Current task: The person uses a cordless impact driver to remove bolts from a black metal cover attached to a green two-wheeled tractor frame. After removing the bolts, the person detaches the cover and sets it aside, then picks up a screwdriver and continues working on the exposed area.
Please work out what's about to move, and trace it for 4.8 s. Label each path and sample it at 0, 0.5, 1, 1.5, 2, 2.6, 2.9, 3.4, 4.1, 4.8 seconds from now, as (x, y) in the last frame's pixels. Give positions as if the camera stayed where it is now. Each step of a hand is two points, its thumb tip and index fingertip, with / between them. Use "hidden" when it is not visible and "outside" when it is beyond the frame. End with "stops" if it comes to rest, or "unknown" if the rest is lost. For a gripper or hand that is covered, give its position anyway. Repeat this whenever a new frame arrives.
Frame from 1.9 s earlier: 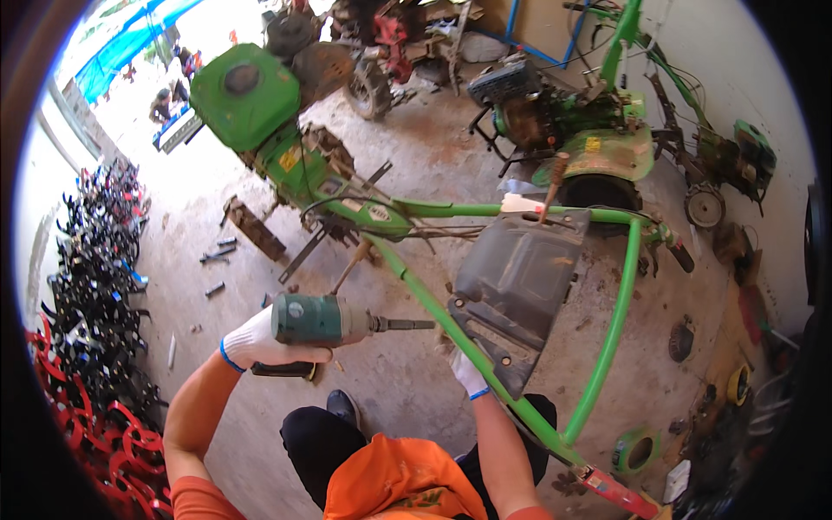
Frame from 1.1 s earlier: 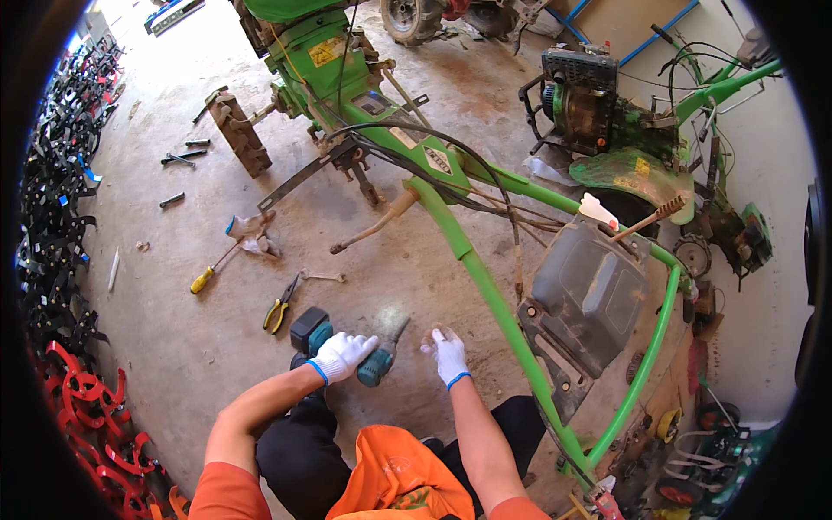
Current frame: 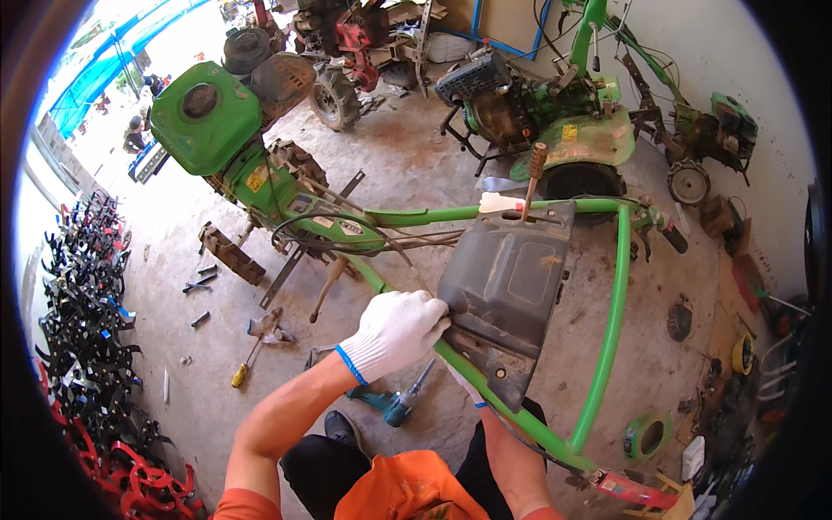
teal cordless impact driver: (391, 407) (391, 407) (391, 407) (304, 404) (379, 388) (480, 358) (468, 355) (433, 348) (364, 340) (371, 400)
left hand: (445, 324)/(437, 314) (401, 356)/(401, 351) (382, 407)/(392, 393) (307, 423)/(317, 402) (336, 413)/(354, 380) (394, 365)/(454, 325) (390, 364)/(436, 325) (360, 370)/(390, 336) (358, 391)/(365, 362) (369, 409)/(376, 387)
right hand: (461, 332)/(450, 321) (507, 364)/(497, 353) (522, 374)/(508, 367) (493, 366)/(484, 356) (475, 374)/(469, 358) (474, 371)/(469, 351) (479, 372)/(471, 351) (475, 372)/(474, 349) (488, 360)/(479, 347) (505, 365)/(496, 354)

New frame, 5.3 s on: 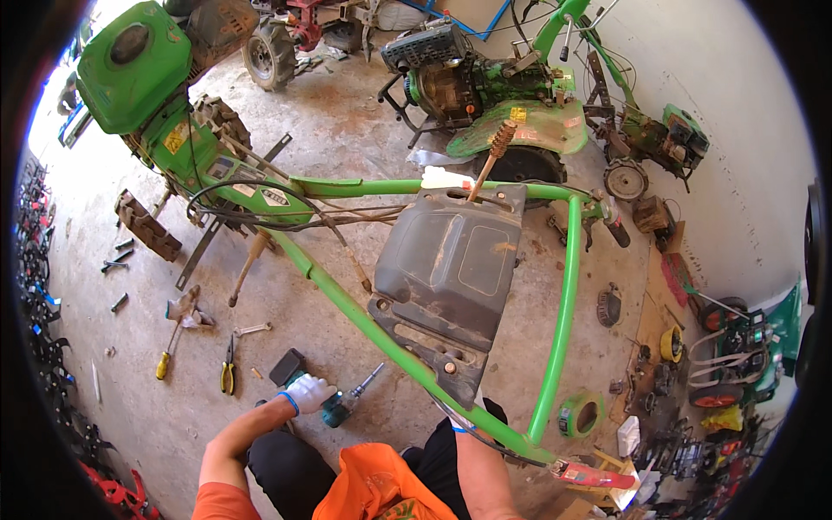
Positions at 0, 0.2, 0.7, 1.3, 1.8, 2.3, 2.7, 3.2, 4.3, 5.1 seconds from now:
teal cordless impact driver: (330, 407) (333, 408) (333, 408) (333, 408) (333, 408) (222, 453) (280, 250) (340, 208) (394, 187) (399, 173)
left hand: (328, 398)/(330, 392) (372, 383)/(377, 366) (366, 342)/(367, 325) (329, 341)/(329, 334) (321, 405)/(322, 398) (264, 486)/(252, 461) (312, 301)/(311, 278) (348, 244)/(344, 231) (362, 197)/(354, 198) (360, 175)/(362, 178)
right hand: (450, 352)/(439, 341) (444, 352)/(432, 341) (404, 354)/(398, 347) (367, 331)/(368, 328) (348, 393)/(347, 387) (403, 461)/(394, 445) (477, 299)/(506, 291) (482, 232)/(487, 255) (477, 255)/(477, 261) (477, 256)/(479, 259)

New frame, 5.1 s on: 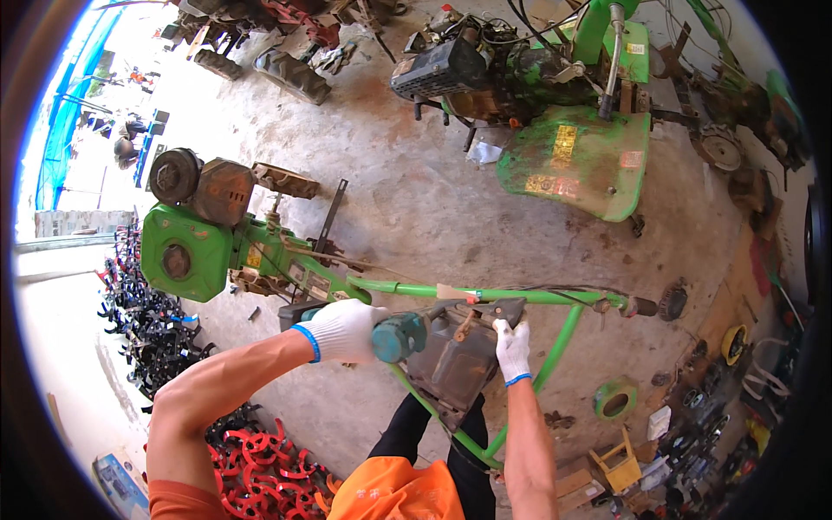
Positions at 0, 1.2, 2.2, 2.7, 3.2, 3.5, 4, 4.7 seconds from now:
teal cordless impact driver: (397, 337) (385, 354) (390, 349) (391, 351) (374, 349) (355, 356) (389, 356) (398, 339)
left hand: (371, 347)/(378, 330) (369, 369)/(379, 346) (368, 356)/(370, 335) (369, 359)/(370, 338) (392, 374)/(393, 354) (383, 384)/(381, 373) (385, 378)/(385, 358) (390, 367)/(388, 352)

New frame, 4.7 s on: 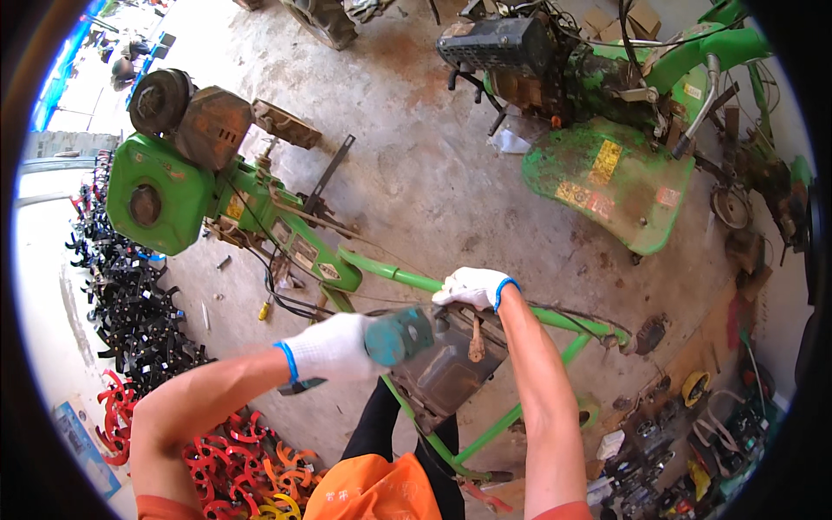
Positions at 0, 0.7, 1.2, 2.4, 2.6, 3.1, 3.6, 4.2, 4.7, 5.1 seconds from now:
teal cordless impact driver: (397, 337) (407, 357) (399, 353) (394, 350) (397, 348) (387, 347) (375, 369) (388, 356) (396, 351) (392, 351)
left hand: (383, 368)/(381, 347) (372, 353)/(380, 330) (380, 365)/(383, 336) (376, 370)/(384, 333) (371, 369)/(383, 334) (386, 377)/(391, 347) (387, 397)/(383, 365) (369, 378)/(370, 350) (371, 359)/(376, 332) (374, 365)/(379, 331)

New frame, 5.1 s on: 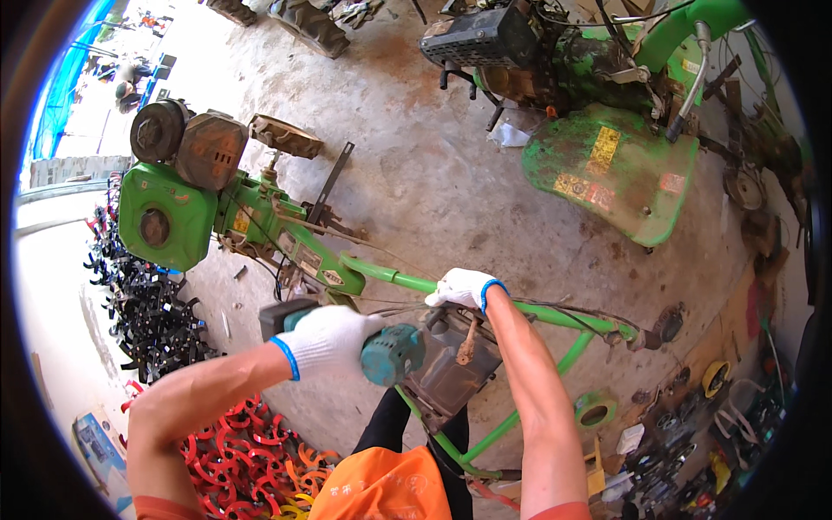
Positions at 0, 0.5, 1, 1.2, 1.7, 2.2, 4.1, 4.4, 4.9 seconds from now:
teal cordless impact driver: (390, 354) (396, 359) (393, 359) (391, 351) (355, 364) (382, 360) (396, 364) (391, 358) (391, 358)
left hand: (372, 367)/(377, 334) (377, 379)/(381, 348) (384, 383)/(381, 353) (399, 380)/(391, 346) (378, 394)/(381, 369) (378, 385)/(376, 362) (378, 379)/(374, 349) stops

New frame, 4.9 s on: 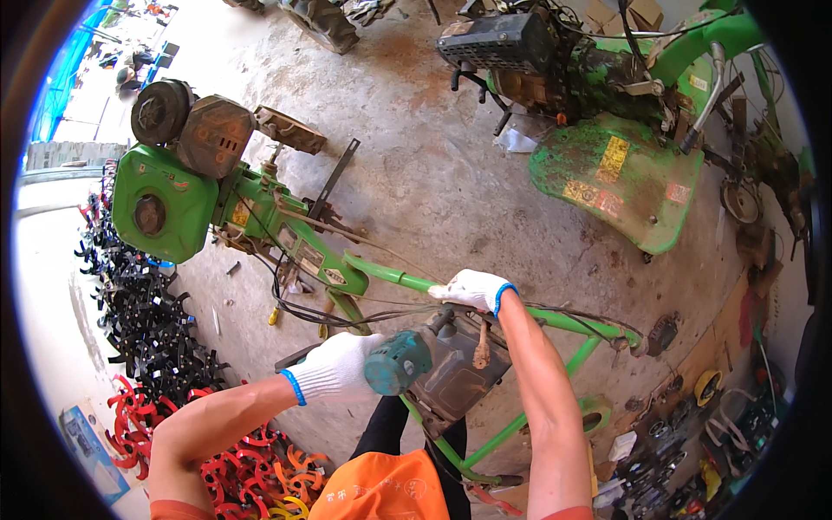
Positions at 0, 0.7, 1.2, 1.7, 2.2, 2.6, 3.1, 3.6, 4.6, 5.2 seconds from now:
teal cordless impact driver: (398, 361) (399, 358) (390, 353) (387, 366) (329, 429) (329, 399) (381, 339) stops
left hand: (387, 384)/(383, 353) (382, 384)/(384, 355) (401, 386)/(396, 354) (399, 395)/(396, 361) (337, 437)/(341, 417) (331, 410)/(333, 387) (375, 341)/(380, 324) (385, 336)/(389, 324) (436, 371)/(444, 317) (437, 377)/(445, 309)
right hand: (426, 293)/(461, 305) (427, 296)/(459, 308) (426, 293)/(459, 304) (427, 292)/(455, 304) (439, 283)/(459, 287) (505, 406)/(495, 397) (379, 419)/(374, 414) (473, 301)/(487, 297) (447, 398)/(492, 387) (443, 390)/(510, 370)

